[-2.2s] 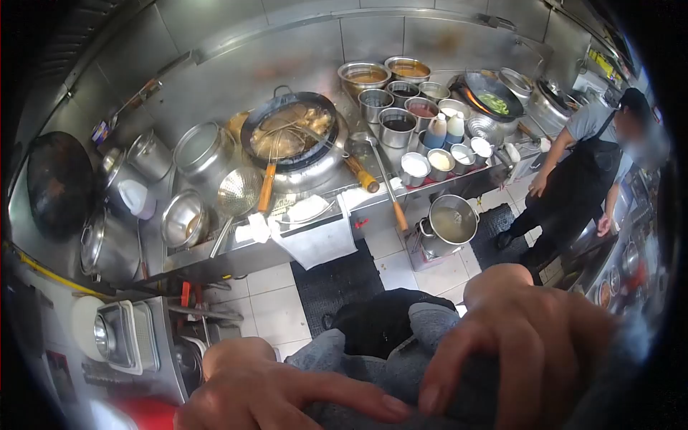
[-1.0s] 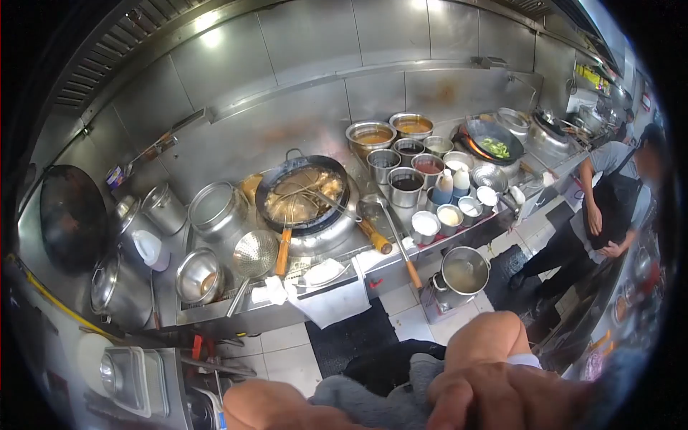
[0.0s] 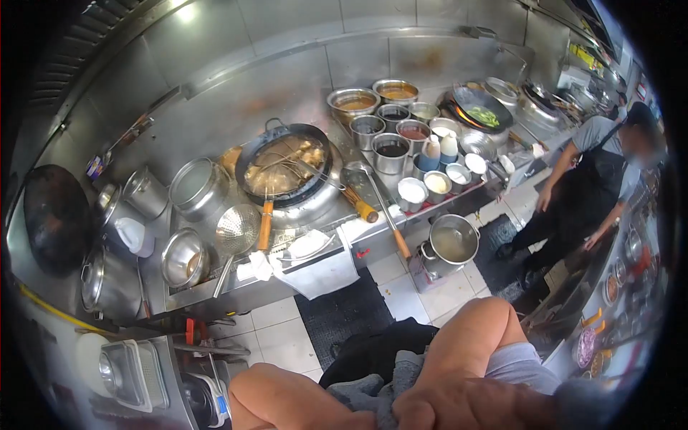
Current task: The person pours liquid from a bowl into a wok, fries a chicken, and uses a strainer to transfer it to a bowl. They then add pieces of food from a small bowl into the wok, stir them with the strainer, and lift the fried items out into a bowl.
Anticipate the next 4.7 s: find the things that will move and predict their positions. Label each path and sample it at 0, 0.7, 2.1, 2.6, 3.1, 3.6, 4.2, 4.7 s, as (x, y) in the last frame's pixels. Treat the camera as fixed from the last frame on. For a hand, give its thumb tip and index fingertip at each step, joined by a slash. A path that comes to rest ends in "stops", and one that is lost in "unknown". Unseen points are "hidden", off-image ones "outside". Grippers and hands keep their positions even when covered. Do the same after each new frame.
right hand: outside outside outside (426, 416)/(361, 411) (514, 211)/(499, 190) (309, 296)/(293, 271) (634, 214)/(624, 198) unknown

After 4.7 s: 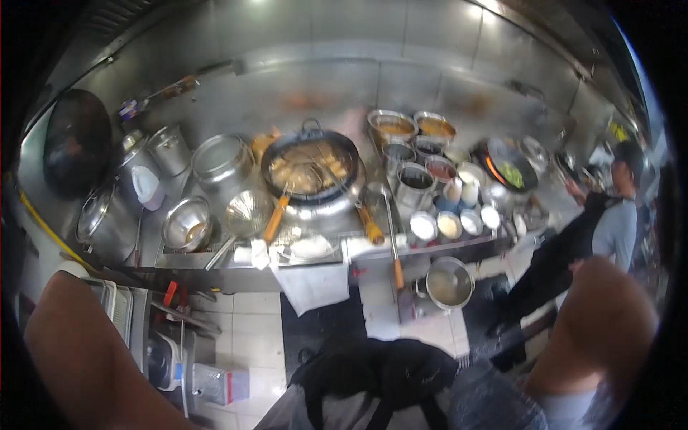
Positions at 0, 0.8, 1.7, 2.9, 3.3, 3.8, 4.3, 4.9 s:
wire spider strainer with wooden handle: (292, 183) (292, 183) (269, 166) (265, 155) (269, 154) (281, 171) stops
fine mesh strainer with metal handle: (306, 160) (306, 160) (302, 117) (321, 153) (319, 147) (295, 130) (246, 168) (232, 180)
batch of golden fried pieces: hidden hidden (306, 148) (306, 148) (310, 140) (288, 129) (243, 182) (244, 218)
left hand: (408, 392)/(374, 371) (91, 199)/(88, 181) (246, 203)/(257, 188) (238, 181)/(249, 173) (241, 188)/(252, 179) (277, 219)/(276, 201) (277, 225)/(273, 210) (280, 225)/(275, 212)

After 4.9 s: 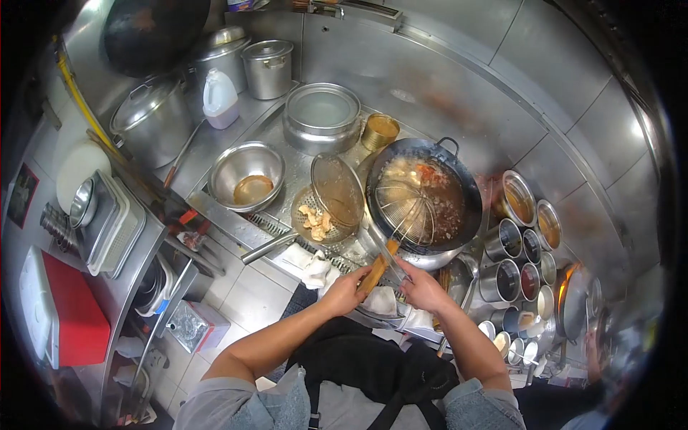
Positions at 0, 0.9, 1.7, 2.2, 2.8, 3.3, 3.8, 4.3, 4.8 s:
wire spider strainer with wooden handle: (404, 224) (413, 210) (420, 221) (410, 222) (413, 222) (419, 218) (421, 227) (404, 218) (404, 218)
fine mesh strainer with metal handle: (340, 195) (447, 196) (424, 179) (406, 139) (460, 142) (453, 194) (429, 185) (419, 155) (357, 188)
reddish-brown fried chicken piece: (427, 172) (427, 172) (427, 172) (427, 172) (427, 172) (427, 172) (441, 182) (424, 149) (321, 200)
left hand: (368, 290)/(370, 266) (382, 262)/(391, 235) (401, 285)/(409, 259) (381, 295)/(385, 266) (375, 277)/(382, 255) (392, 261)/(397, 244) (394, 287)/(400, 266) (350, 284)/(350, 260) (262, 267)/(259, 261)
right hand: (406, 281)/(398, 253) (478, 282)/(478, 256) (464, 264)/(462, 244) (474, 255)/(470, 226) (495, 241)/(495, 214) (490, 262)/(486, 246) (469, 263)/(466, 249) (478, 260)/(473, 239) (420, 266)/(413, 244)

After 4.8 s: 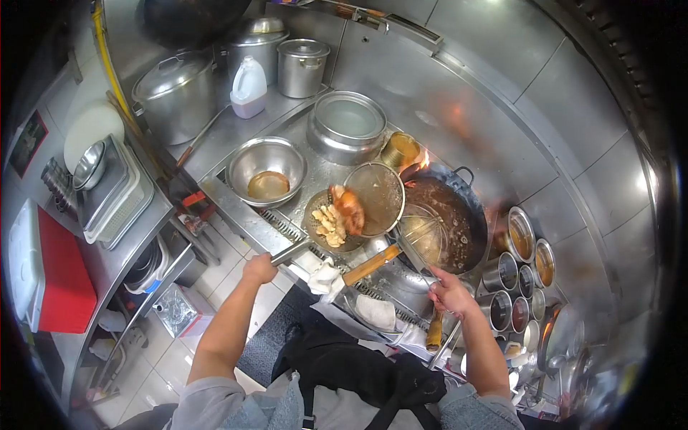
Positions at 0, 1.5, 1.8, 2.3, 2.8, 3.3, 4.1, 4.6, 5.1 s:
fine mesh strainer with metal handle: (376, 202) (444, 219) stops
perforated steel skimmer: (333, 221) (361, 194) (358, 194) (362, 179) (403, 136) (502, 341) hidden hidden hidden
long steel ladle with wooden grip: (451, 338) (455, 328) (501, 298) (423, 196) (414, 227) outside hidden hidden hidden
reddish-brown fried chicken piece: (349, 210) (380, 197) (378, 195) (387, 175) (419, 130) (515, 377) hidden hidden hidden
batch of golden fried pieces: (329, 225) (359, 205) (358, 204) (367, 191) (398, 141) (494, 363) hidden hidden hidden
left hand: (272, 266)/(269, 258) (322, 270)/(326, 259) (334, 270)/(335, 259) (355, 268)/(353, 256) (348, 205)/(351, 194) (408, 380)/(423, 370) unknown
right hand: (432, 286)/(427, 265) (419, 375)/(425, 372) (453, 358)/(461, 351) (441, 243)/(430, 226) (425, 283)/(418, 266) outside unknown

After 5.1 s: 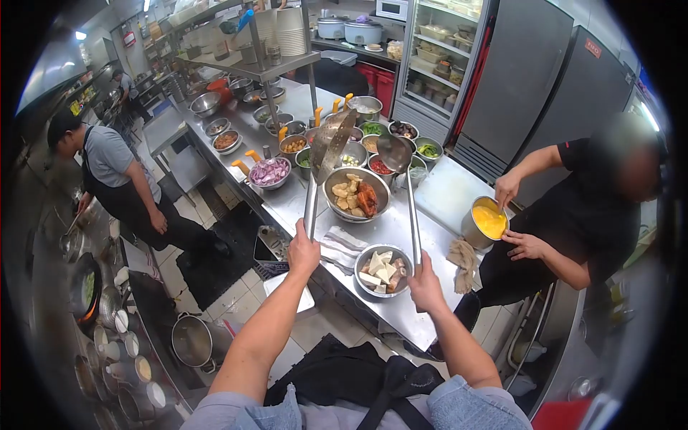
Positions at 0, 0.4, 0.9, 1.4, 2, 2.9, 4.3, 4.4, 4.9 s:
perforated steel skimmer: (331, 144) (203, 207) hidden outside outside stops
long steel ladle with wooden grip: (409, 196) (287, 255) (153, 404) (169, 421) stops
left hand: (312, 239)/(300, 218) (239, 312)/(227, 297) outside outside outside outside outside outside outside
right hand: (411, 276)/(425, 248) (341, 312)/(329, 289) (191, 417)/(181, 410) (199, 419)/(180, 417) outside outside outside outside unknown

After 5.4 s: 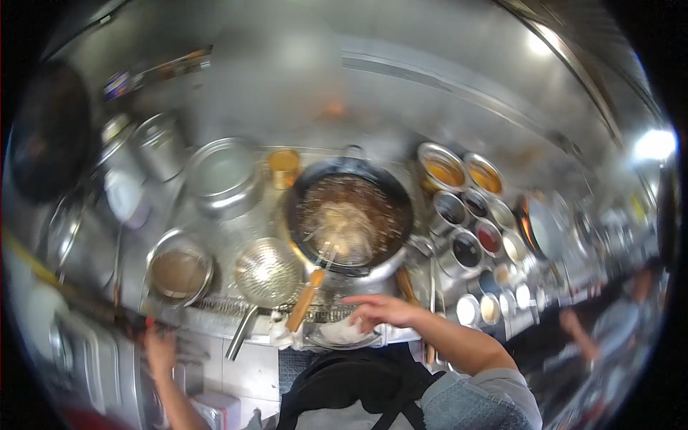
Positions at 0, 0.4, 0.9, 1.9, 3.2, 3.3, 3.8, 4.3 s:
small steel bowl: hidden hidden hidden outside (237, 235) (224, 229) (276, 247) outside
left hand: (166, 328)/(159, 317) (345, 332)/(361, 318) (500, 426)/(508, 423) (489, 411)/(483, 412) (231, 239)/(231, 241) (219, 239)/(220, 241) (250, 242)/(259, 222) (499, 398)/(500, 390)
right hand: (364, 309)/(350, 300) (497, 383)/(497, 377) outside outside (376, 351)/(378, 351) (363, 339)/(366, 338) (409, 367)/(407, 362) outside

